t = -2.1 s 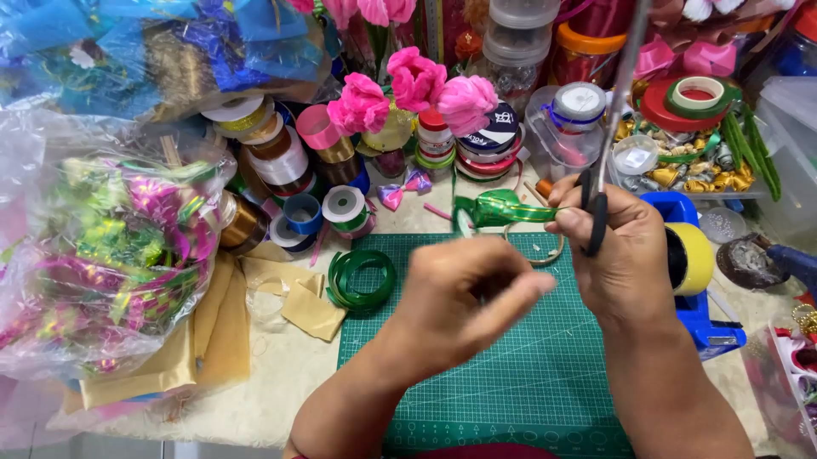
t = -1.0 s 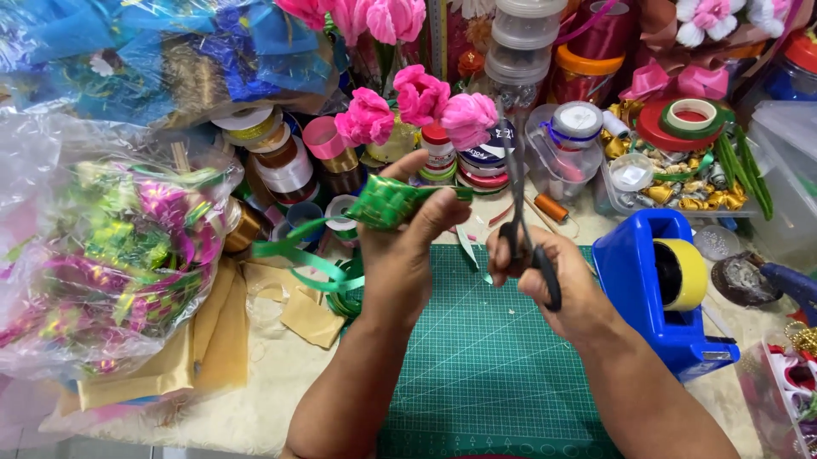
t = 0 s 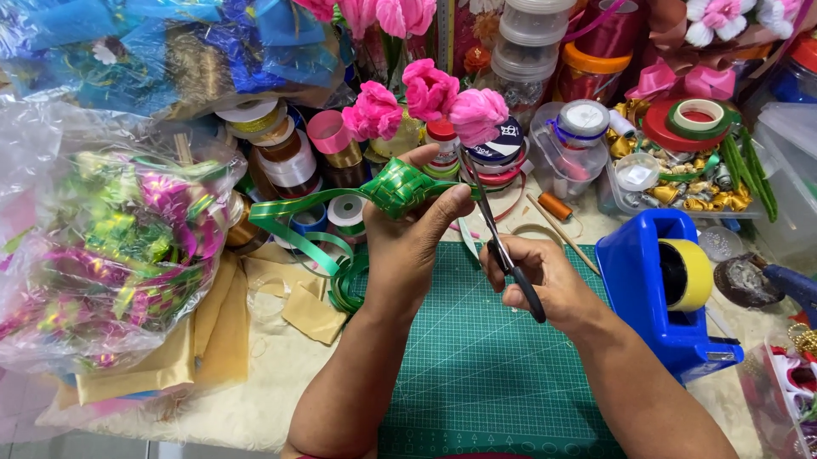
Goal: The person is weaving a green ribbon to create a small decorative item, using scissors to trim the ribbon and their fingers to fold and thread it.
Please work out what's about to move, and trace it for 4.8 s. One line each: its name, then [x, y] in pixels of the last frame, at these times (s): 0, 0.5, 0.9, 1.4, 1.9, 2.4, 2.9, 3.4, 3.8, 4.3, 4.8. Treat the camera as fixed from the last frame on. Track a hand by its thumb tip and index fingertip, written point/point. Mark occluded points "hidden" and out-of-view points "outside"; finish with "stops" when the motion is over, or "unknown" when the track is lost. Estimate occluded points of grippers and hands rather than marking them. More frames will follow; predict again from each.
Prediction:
black-handled scissors: [493, 232] [493, 233] [492, 232] [492, 229] [504, 222] [504, 224] [508, 221] [571, 212] [618, 213] [548, 282] [524, 289]
woven green ribbon ornament: [398, 187] [397, 186] [398, 185] [399, 185] [424, 211] [442, 227] [443, 227] [461, 211] [481, 212] [397, 186] [480, 229]
left hand: [469, 190]/[437, 149] [466, 191]/[435, 149] [466, 191]/[435, 149] [466, 188]/[438, 148] [472, 193]/[434, 162] [488, 205]/[458, 190] [494, 205]/[463, 190] [514, 216]/[479, 177] [533, 228]/[512, 187] [451, 182]/[420, 148] [511, 259]/[487, 153]
right hand: [502, 300]/[496, 283] [498, 299]/[504, 287] [496, 297]/[507, 287] [495, 292]/[506, 286] [499, 290]/[502, 287] [480, 290]/[479, 281] [478, 287]/[472, 272] [526, 244]/[516, 244] [529, 229]/[530, 233] [563, 314]/[566, 307] [558, 308]/[564, 293]

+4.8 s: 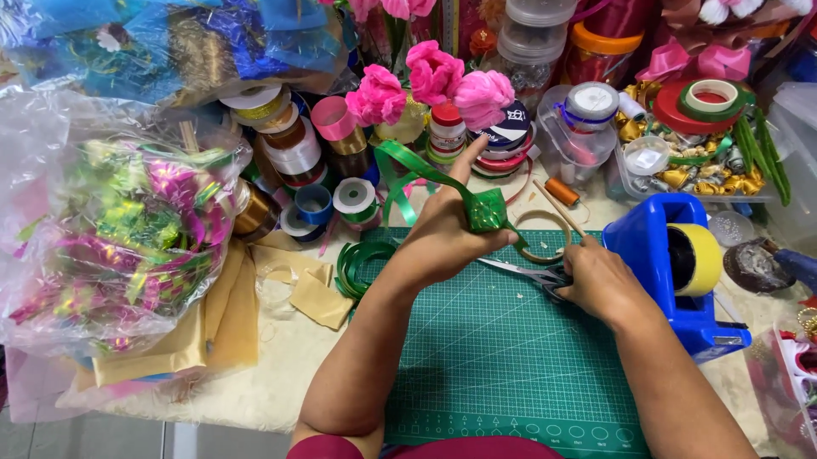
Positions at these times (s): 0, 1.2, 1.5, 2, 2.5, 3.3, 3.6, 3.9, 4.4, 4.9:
woven green ribbon ornament: [485, 210] [321, 204] [278, 252] [301, 294] stops
green ribbon strip: hidden hidden [365, 268] [386, 249] [484, 160] [443, 178] [439, 193] [482, 239] [402, 160] [463, 204]
left hand: [517, 242]/[493, 136] [362, 221]/[341, 183] [299, 267]/[269, 248] [380, 240]/[378, 208] [472, 150]/[450, 147] [450, 152]/[482, 143] [435, 166]/[472, 171] [488, 205]/[530, 217] [308, 139]/[331, 108] [462, 185]/[513, 187]
right hand: [565, 294]/[571, 278] [392, 246]/[388, 218] [377, 286]/[378, 280] [400, 257]/[399, 259] [482, 186]/[480, 173] [461, 225]/[463, 220] [498, 177]/[489, 153] [489, 204]/[472, 168] [547, 189]/[523, 184] [502, 210]/[492, 154]

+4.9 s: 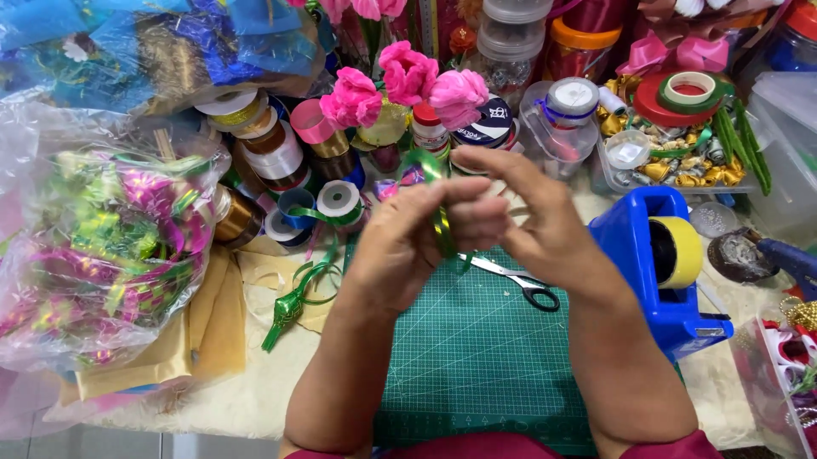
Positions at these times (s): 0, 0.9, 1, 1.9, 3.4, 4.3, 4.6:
green ribbon strip: [437, 204] [413, 189] [409, 191] [517, 183] [438, 179] [410, 206] [504, 204]
left hand: [434, 186]/[486, 185] [375, 162]/[416, 137] [371, 159]/[409, 130] [458, 211]/[480, 212] [443, 194]/[492, 198] [372, 163]/[412, 139] [456, 200]/[484, 194]
right hand: [476, 209]/[463, 153] [476, 179]/[465, 176] [465, 197]/[452, 193] [630, 163]/[599, 162] [482, 175]/[490, 133] [448, 227]/[441, 219] [525, 215]/[497, 209]

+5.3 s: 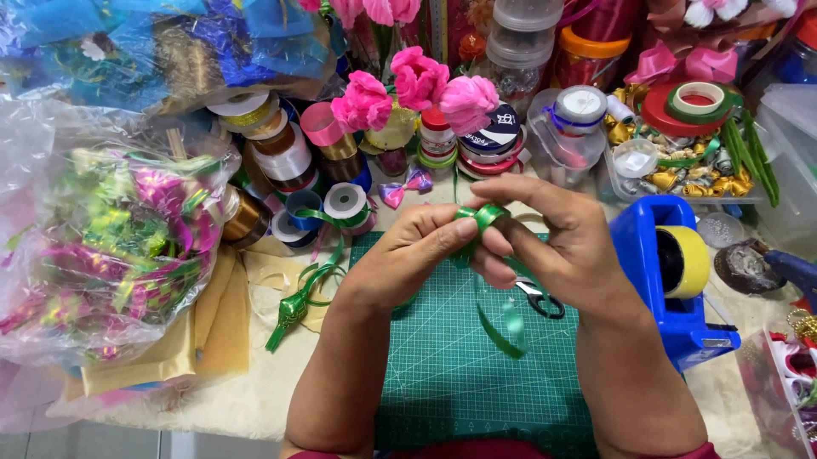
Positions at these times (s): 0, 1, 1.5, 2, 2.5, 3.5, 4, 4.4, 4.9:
green ribbon strip: [483, 222] [519, 205] [457, 170] [474, 164] [483, 169] [494, 169] [467, 179] [303, 167] [289, 176]
left hand: [472, 225]/[504, 246] [490, 227]/[504, 238] [460, 178]/[492, 172] [482, 173]/[512, 170] [482, 183]/[507, 176] [506, 219]/[519, 190] [473, 195]/[473, 157] [273, 168]/[253, 144] [260, 170]/[243, 144]
right hand: [496, 217]/[481, 185] [582, 198]/[546, 174] [505, 185]/[502, 175] [477, 197]/[483, 200] [473, 200]/[482, 210] [476, 209]/[477, 199] [468, 207]/[474, 206] [387, 300]/[388, 284] [394, 286]/[400, 287]

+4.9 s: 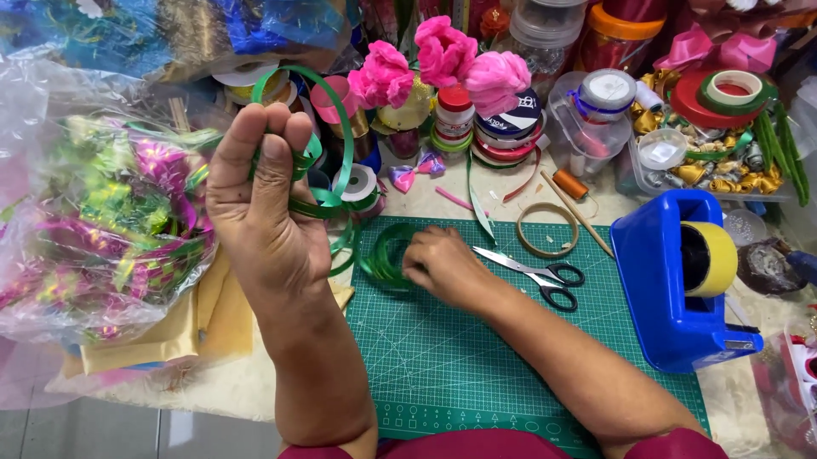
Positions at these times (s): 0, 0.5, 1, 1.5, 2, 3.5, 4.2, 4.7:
green ribbon strip: [306, 153] [312, 135] [395, 148] [428, 150] [378, 144] [509, 207] [504, 225] [462, 180]
green ribbon strip: [389, 255] [388, 263] [472, 165] [456, 144] [396, 161] [644, 104] [532, 138] [521, 139]
coil of green ribbon: [387, 259] [387, 276] [426, 294] stops
left hand: [276, 144]/[258, 115] [330, 153]/[313, 130] [440, 167]/[449, 166] [482, 166]/[481, 154] [374, 137]/[382, 124] [541, 242]/[544, 233] [525, 180]/[531, 195] [479, 147]/[487, 146]
right hand: [404, 272]/[410, 274] [404, 259]/[408, 261] [485, 200]/[470, 205] [463, 230]/[451, 233] [485, 228]/[475, 257] [624, 132]/[592, 124] [514, 180]/[495, 177] [513, 190]/[487, 200]

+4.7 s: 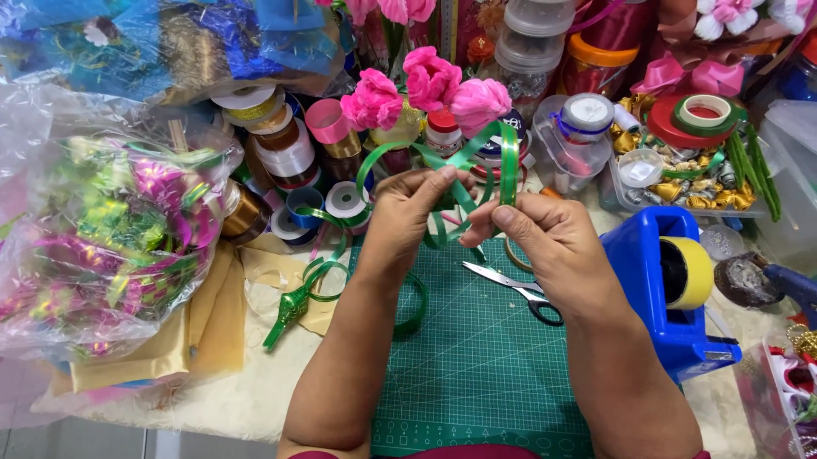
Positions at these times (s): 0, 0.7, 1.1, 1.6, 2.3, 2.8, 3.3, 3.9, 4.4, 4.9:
green ribbon strip: [447, 198] [444, 201] [519, 242] [521, 245] [458, 225] [474, 221] [474, 218] [456, 212] [413, 168] [508, 218]
green ribbon strip: [500, 159] [497, 192] [549, 172] [596, 152] [523, 169] [522, 174] [523, 170] [523, 166] [475, 201] [512, 173]
left hand: [463, 167]/[471, 166] [481, 244]/[492, 235] [554, 294]/[562, 283] [533, 221]/[550, 230] [494, 182]/[497, 194] [502, 188]/[511, 191] [503, 207]/[506, 222] [475, 174]/[484, 184] [455, 190]/[461, 181] [536, 271]/[541, 265]
right hand: [493, 207]/[469, 217] [477, 199]/[453, 209] [546, 166]/[529, 153] [584, 157]/[568, 141] [511, 195]/[489, 190] [523, 185]/[494, 187] [519, 184]/[492, 177] [517, 194]/[498, 182] [457, 225]/[442, 231] [507, 191]/[489, 184]

